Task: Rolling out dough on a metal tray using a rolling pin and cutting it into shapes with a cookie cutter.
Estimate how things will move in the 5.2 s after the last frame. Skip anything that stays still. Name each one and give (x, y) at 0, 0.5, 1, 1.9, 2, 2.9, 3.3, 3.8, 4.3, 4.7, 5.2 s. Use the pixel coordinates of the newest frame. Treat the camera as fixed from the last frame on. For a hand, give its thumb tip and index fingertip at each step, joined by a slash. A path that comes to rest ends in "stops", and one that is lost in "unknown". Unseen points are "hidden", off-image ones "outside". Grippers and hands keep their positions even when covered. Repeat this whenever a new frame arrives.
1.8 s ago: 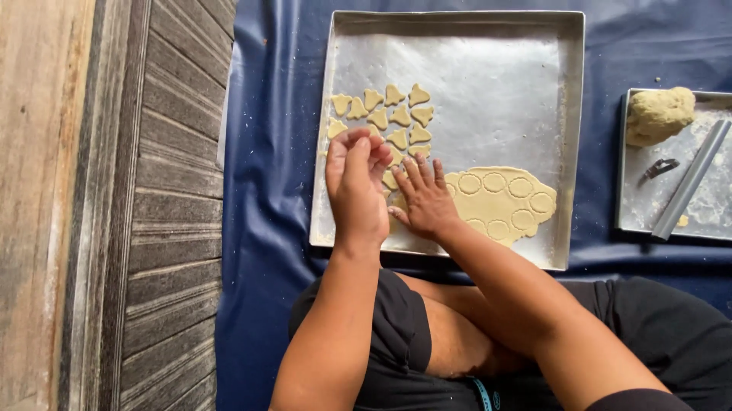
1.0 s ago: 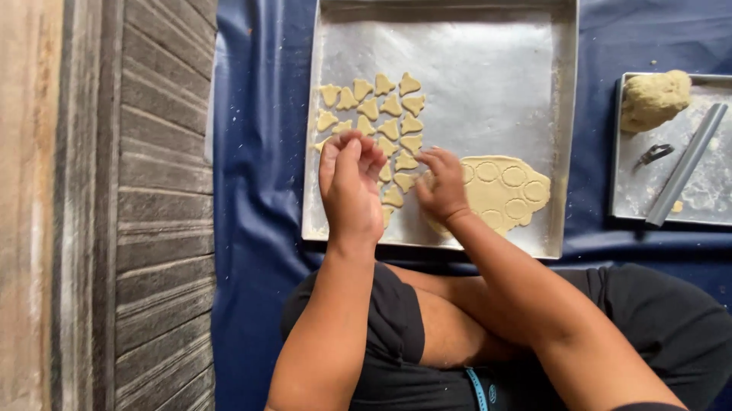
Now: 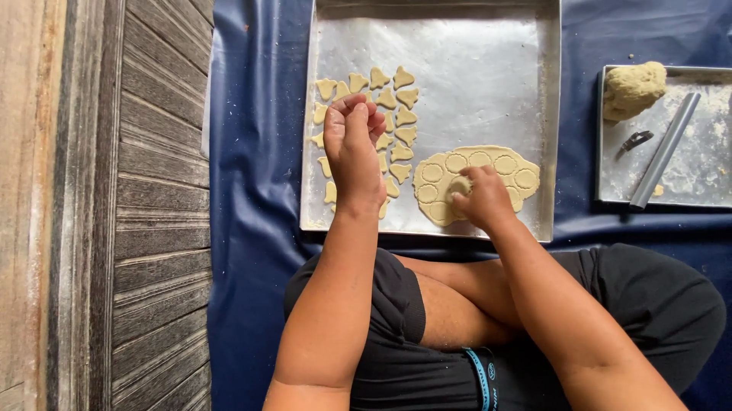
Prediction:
round fluted cookie cutter: (459, 188) (454, 190) (452, 188) hidden hidden (451, 185) (476, 181) (475, 177) (472, 176) (474, 179) hidden
left hand: (361, 105)/(363, 98) (362, 105)/(363, 97) (360, 104)/(361, 98) (363, 113)/(369, 103) (372, 114)/(378, 101) (374, 104)/(374, 97) (374, 100)/(374, 93) (375, 99)/(376, 92) (372, 98)/(371, 91) stops
right hand: (456, 200)/(462, 175) (455, 203)/(458, 165) (477, 174)/(468, 159) (394, 176)/(415, 129) (395, 176)/(414, 129) (441, 193)/(454, 172) (470, 192)/(476, 168) (471, 186)/(480, 157) (480, 178)/(492, 155) (473, 194)/(477, 169) (427, 154)/(448, 122)

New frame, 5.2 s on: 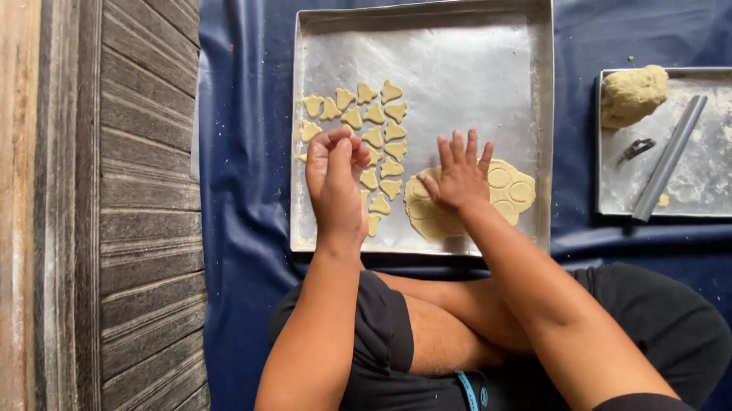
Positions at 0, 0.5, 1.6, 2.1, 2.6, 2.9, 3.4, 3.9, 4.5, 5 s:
round fluted cookie cutter: hidden hidden (474, 194) (493, 197) (492, 198) (538, 192) (624, 181) stops
bell-shaped cookie cutter: (638, 148) (638, 148) (638, 148) (638, 148) (638, 148) (638, 148) (650, 147) (510, 176) (491, 196) (485, 195)
left hand: (346, 141)/(347, 135) (332, 140)/(337, 129) (349, 144)/(350, 135) (344, 142)/(344, 134) (352, 142)/(351, 134) (356, 144)/(358, 134) (375, 144)/(378, 135) (373, 136)/(372, 128) (372, 142)/(372, 134) (378, 141)/(377, 134)
right hand: (420, 177)/(442, 141) (411, 173)/(429, 127) (469, 200)/(476, 174) (491, 209)/(499, 163) (490, 212)/(491, 185) (624, 159)/(651, 140) (642, 158)/(665, 129) (518, 189)/(522, 186) (496, 208)/(501, 185) (496, 206)/(488, 180)

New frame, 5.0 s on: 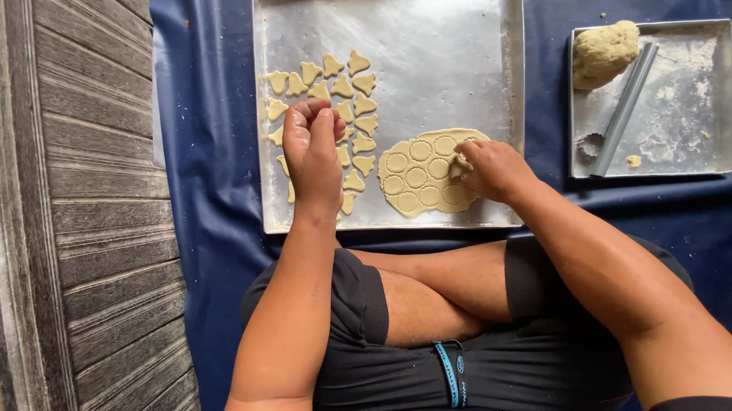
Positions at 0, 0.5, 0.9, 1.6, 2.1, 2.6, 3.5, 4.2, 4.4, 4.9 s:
right hand: (469, 177)/(460, 151) (471, 176)/(459, 152) (466, 180)/(457, 152) (490, 173)/(477, 152) (464, 178)/(467, 154) (457, 188)/(460, 159) (468, 182)/(463, 151) (468, 179)/(464, 153) (488, 166)/(480, 143) (482, 173)/(471, 155)

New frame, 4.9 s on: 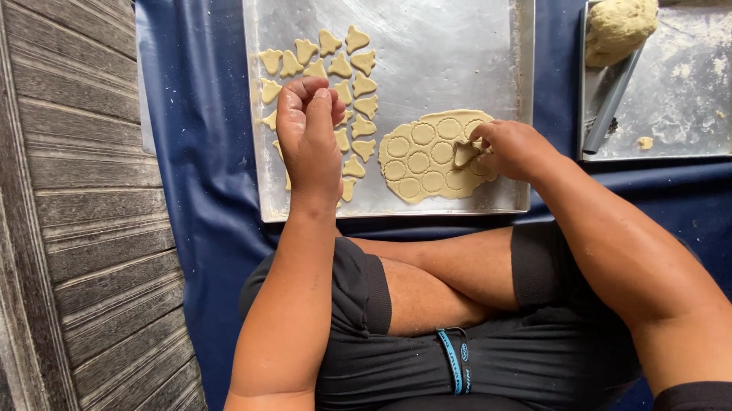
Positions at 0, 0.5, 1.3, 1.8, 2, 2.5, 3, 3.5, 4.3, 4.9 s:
left hand: (323, 94)/(323, 85) (324, 94)/(325, 86) (324, 95)/(324, 87) (324, 96)/(326, 88) (323, 95)/(325, 87) (324, 95)/(325, 86) (326, 95)/(328, 87) (316, 81)/(320, 74) (308, 95)/(311, 88) (299, 83)/(300, 73)
right hand: (487, 159)/(476, 140) (474, 165)/(467, 139) (470, 167)/(464, 136) (462, 169)/(461, 140) (463, 169)/(461, 140) (493, 127)/(494, 107) (441, 123)/(450, 90) (405, 141)/(424, 88) (404, 145)/(416, 85) (464, 163)/(467, 135)

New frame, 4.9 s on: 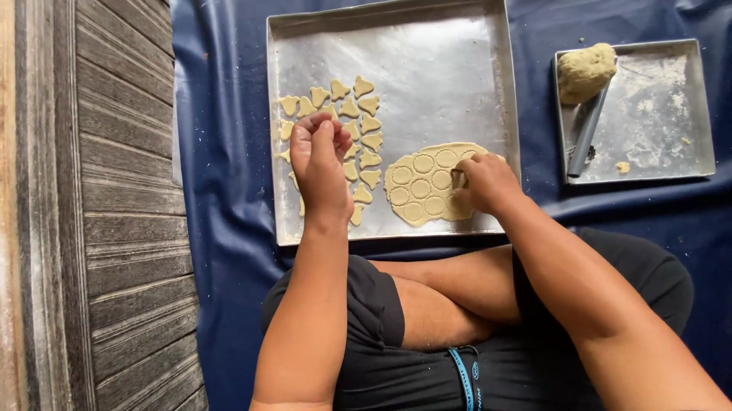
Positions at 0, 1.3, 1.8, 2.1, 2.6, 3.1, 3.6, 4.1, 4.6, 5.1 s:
round fluted cookie cutter: (587, 153) (587, 153) (587, 153) (587, 153) (587, 153) (587, 153) (587, 153) (587, 153) (588, 151) (569, 128)
bell-shaped cookie cutter: (459, 179) (460, 175) (566, 140) (640, 115) (623, 129) (624, 129) (624, 129) (625, 124) (610, 127) (610, 127)
left hand: (325, 123)/(325, 116) (334, 119)/(334, 112) (338, 119)/(338, 111) (344, 124)/(346, 116) (355, 125)/(356, 116) stops
right hand: (460, 192)/(461, 169) (455, 186)/(467, 168) (483, 158)/(498, 138) (614, 128)/(638, 126) (605, 143)/(623, 142) (602, 143)/(625, 140) (602, 142)/(625, 140) (607, 132)/(633, 135) (588, 169)/(594, 149) (571, 141)/(573, 112)

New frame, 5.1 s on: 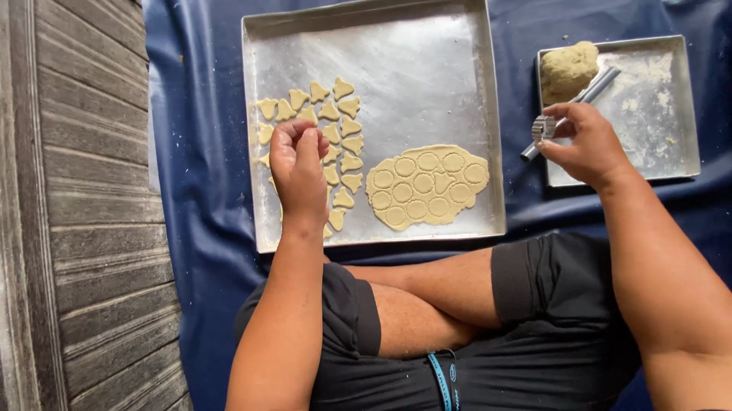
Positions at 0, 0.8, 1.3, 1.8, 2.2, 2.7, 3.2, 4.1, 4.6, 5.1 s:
round fluted cookie cutter: (544, 128) (472, 172) (471, 172) (473, 168) (473, 171) (474, 171) (473, 172) (474, 168) (473, 160) (472, 169)
gray pipe rolling pin: (571, 113) (587, 118) stops
left hand: (311, 131)/(312, 122) (305, 127)/(306, 120) (306, 126)/(306, 119) (307, 126)/(307, 119) (309, 127)/(309, 120) (309, 127)/(309, 120) (311, 128)/(311, 121) (316, 119)/(318, 113) (318, 114)/(320, 108) (311, 125)/(312, 118)
right hand: (543, 144)/(545, 113) (477, 184)/(471, 163) (477, 181)/(468, 160) (480, 182)/(473, 154) (479, 183)/(476, 161) (480, 182)/(476, 162) (480, 179)/(475, 165) (487, 167)/(486, 152) (486, 162)/(489, 150) (484, 181)/(480, 159)

